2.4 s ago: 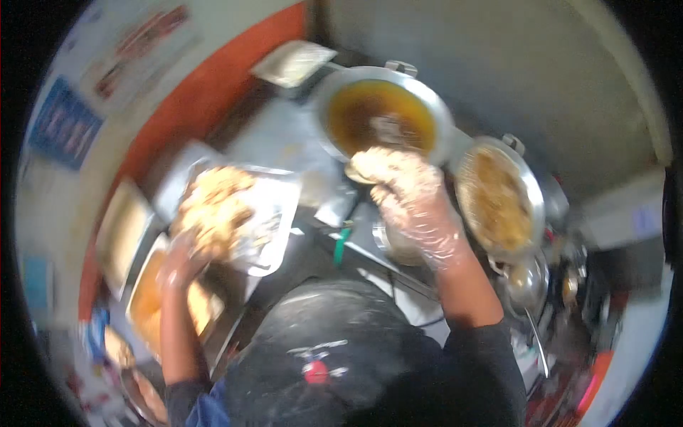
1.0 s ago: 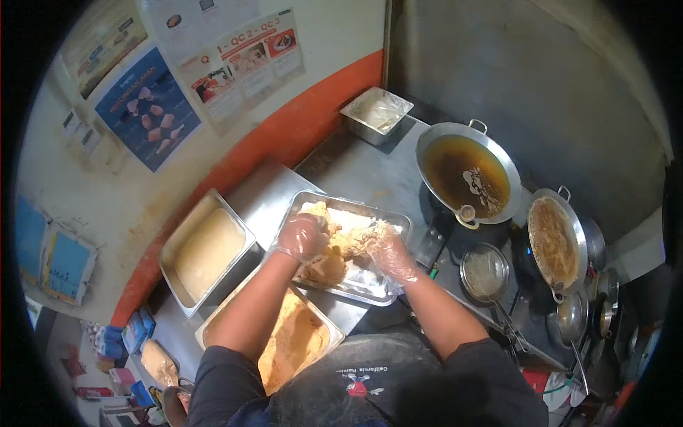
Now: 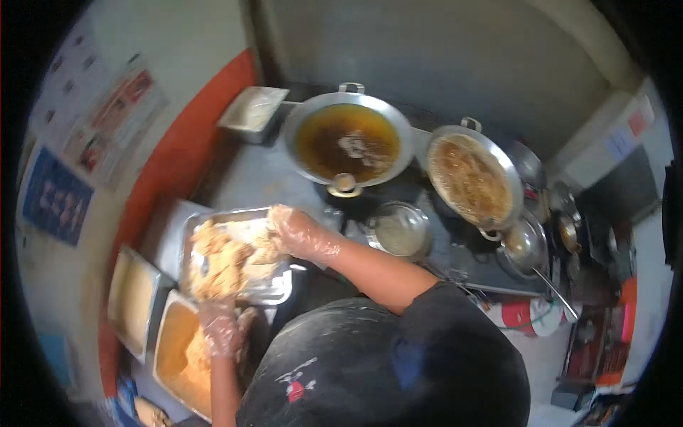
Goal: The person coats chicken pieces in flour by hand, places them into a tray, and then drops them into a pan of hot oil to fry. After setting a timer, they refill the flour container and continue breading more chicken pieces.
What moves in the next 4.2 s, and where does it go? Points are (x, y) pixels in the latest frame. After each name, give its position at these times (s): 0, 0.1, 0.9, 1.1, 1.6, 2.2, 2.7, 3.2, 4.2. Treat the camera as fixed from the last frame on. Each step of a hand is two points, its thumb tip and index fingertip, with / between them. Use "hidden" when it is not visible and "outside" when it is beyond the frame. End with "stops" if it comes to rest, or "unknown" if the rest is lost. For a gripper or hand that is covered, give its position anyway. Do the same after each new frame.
handful of breaded chicken: (267, 243) (300, 212) (477, 156) (479, 161) hidden hidden hidden hidden hidden
handful of breaded chicken: hidden hidden hidden hidden (235, 249) (228, 256) (239, 246) (235, 251) (420, 138)
left hand: (251, 314)/(235, 298) (251, 313)/(234, 296) (243, 310)/(233, 301) (244, 310)/(232, 302) (217, 280)/(197, 268) (218, 285)/(210, 279) (206, 266)/(203, 250) (238, 262)/(229, 236) (252, 314)/(233, 290)
right hand: (273, 238)/(264, 226) (312, 211)/(305, 199) (488, 157)/(489, 158) (499, 160)/(501, 162) (422, 155)/(419, 140) (242, 255)/(240, 244) (249, 242)/(244, 237) (230, 259)/(228, 246) (415, 141)/(410, 142)

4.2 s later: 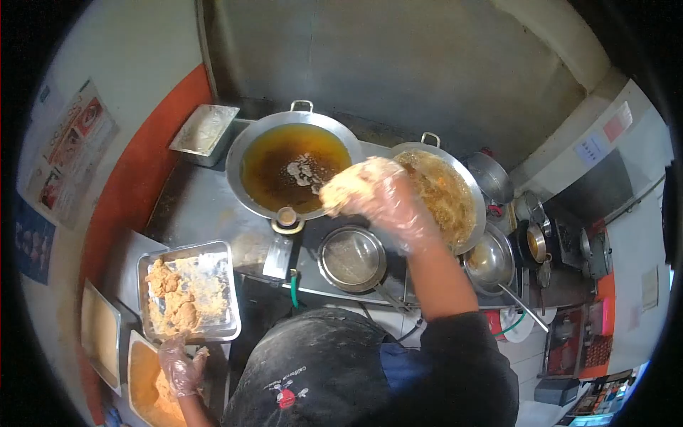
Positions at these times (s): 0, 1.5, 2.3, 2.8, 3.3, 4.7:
handful of breaded chicken: (179, 314) (179, 314) (175, 301) (186, 302) (196, 300) (462, 201)
left hand: (205, 356)/(184, 334) (176, 322)/(161, 310) (181, 329)/(174, 314) (180, 310)/(177, 304) (188, 325)/(182, 315) (208, 362)/(187, 339)
right hand: (342, 193)/(338, 193) (361, 150)/(355, 129) (177, 306)/(183, 294) (189, 301)/(185, 289) (197, 297)/(194, 288) (465, 198)/(464, 194)

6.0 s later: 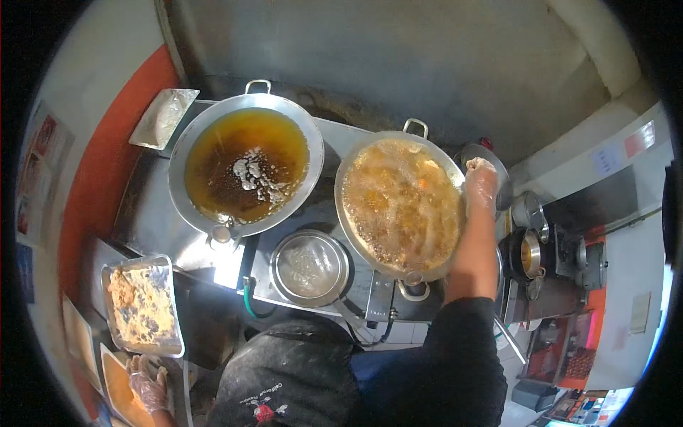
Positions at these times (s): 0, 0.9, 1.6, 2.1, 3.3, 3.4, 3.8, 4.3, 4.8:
handful of breaded chicken: (122, 290) (122, 286) (130, 302) (140, 305) (373, 236) (395, 225) (409, 231) (407, 194) (401, 195)
left hand: (159, 373)/(141, 359) (114, 306)/(110, 294) (110, 288)/(112, 286) (130, 322)/(129, 316) (156, 365)/(139, 352) (156, 364)/(142, 355) stops
right hand: (470, 163)/(470, 162) (122, 300)/(122, 288) (121, 311)/(121, 303) (131, 328)/(130, 317) (360, 258)/(365, 237) (393, 235)/(402, 217) (420, 234)/(417, 224) (405, 204)/(408, 195) (425, 187)/(431, 182)

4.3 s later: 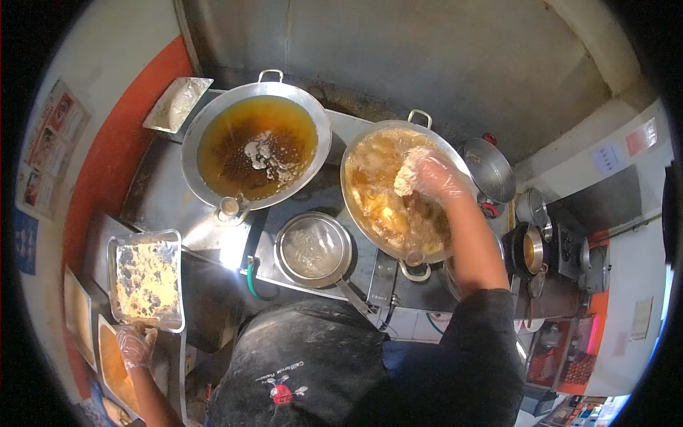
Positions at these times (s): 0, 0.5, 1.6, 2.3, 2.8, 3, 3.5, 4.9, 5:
right hand: (407, 181)/(410, 173) (427, 172)/(434, 167) (136, 306)/(126, 299) (108, 349)/(103, 339) (113, 348)/(105, 339) (113, 349)/(105, 340) (108, 348)/(105, 336) (123, 366)/(117, 353) (127, 367)/(122, 353)

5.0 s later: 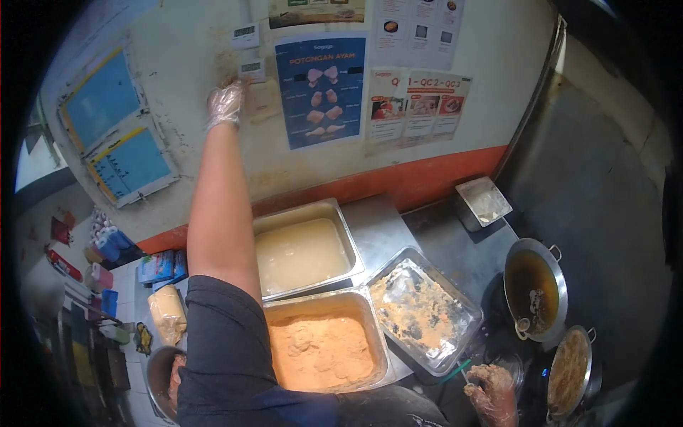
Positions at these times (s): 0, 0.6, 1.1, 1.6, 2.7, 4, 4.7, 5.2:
flour-coated chicken piece: hidden hidden hidden hidden hidden (334, 355) (357, 345) (384, 302)
flour-coated chicken piece: hidden hidden hidden hidden hidden hidden (296, 357) (298, 372)
left hand: (245, 77)/(228, 83) (245, 75)/(228, 80) (207, 162)/(205, 146) (318, 379)/(295, 353) (326, 380)/(301, 345) (312, 359)/(297, 339) (329, 375)/(318, 357) (327, 370)/(319, 362)
right hand: (468, 387)/(471, 373) (472, 382)/(474, 370) (454, 374)/(455, 361) (383, 370)/(376, 356) (354, 373)/(345, 352) (336, 351)/(335, 346) (369, 352)/(366, 339) (399, 310)/(395, 295)

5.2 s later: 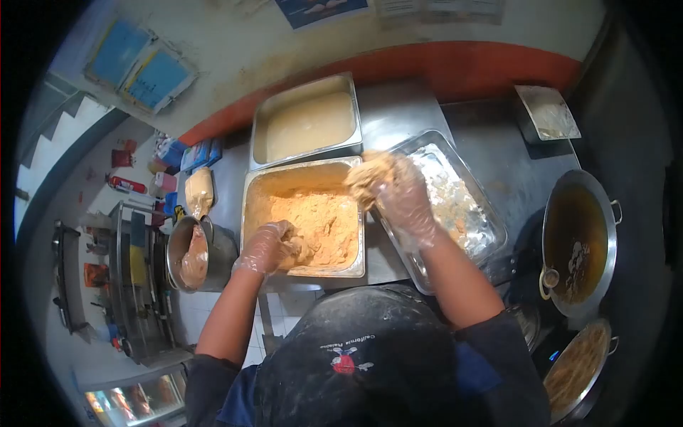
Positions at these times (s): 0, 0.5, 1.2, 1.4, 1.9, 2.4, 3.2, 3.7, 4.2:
flour-coated chicken piece: (368, 177) (393, 177) stops
flour-coated chicken piece: (295, 248) (343, 197) (409, 173) stops
flour-coated chicken piece: hidden hidden hidden hidden (313, 216) (308, 231) (438, 169) (427, 166) (427, 166)
flour-coated chicken piece: hidden hidden hidden hidden (306, 230) (287, 238) (385, 185) (408, 204) (408, 204)
left hand: (293, 242)/(289, 232) (345, 199)/(342, 173) (315, 262)/(294, 227) (313, 258)/(297, 222) (291, 248)/(294, 229) (272, 248)/(271, 233) (378, 198)/(374, 168) (332, 260)/(327, 232) (342, 263)/(335, 239)
right hand: (367, 185)/(370, 167) (403, 180)/(406, 154) (412, 196)/(410, 176) (331, 215)/(324, 209) (315, 234)/(316, 221) (313, 224)/(314, 223) (438, 176)/(434, 166) (431, 237)/(430, 217) (418, 236)/(418, 217)

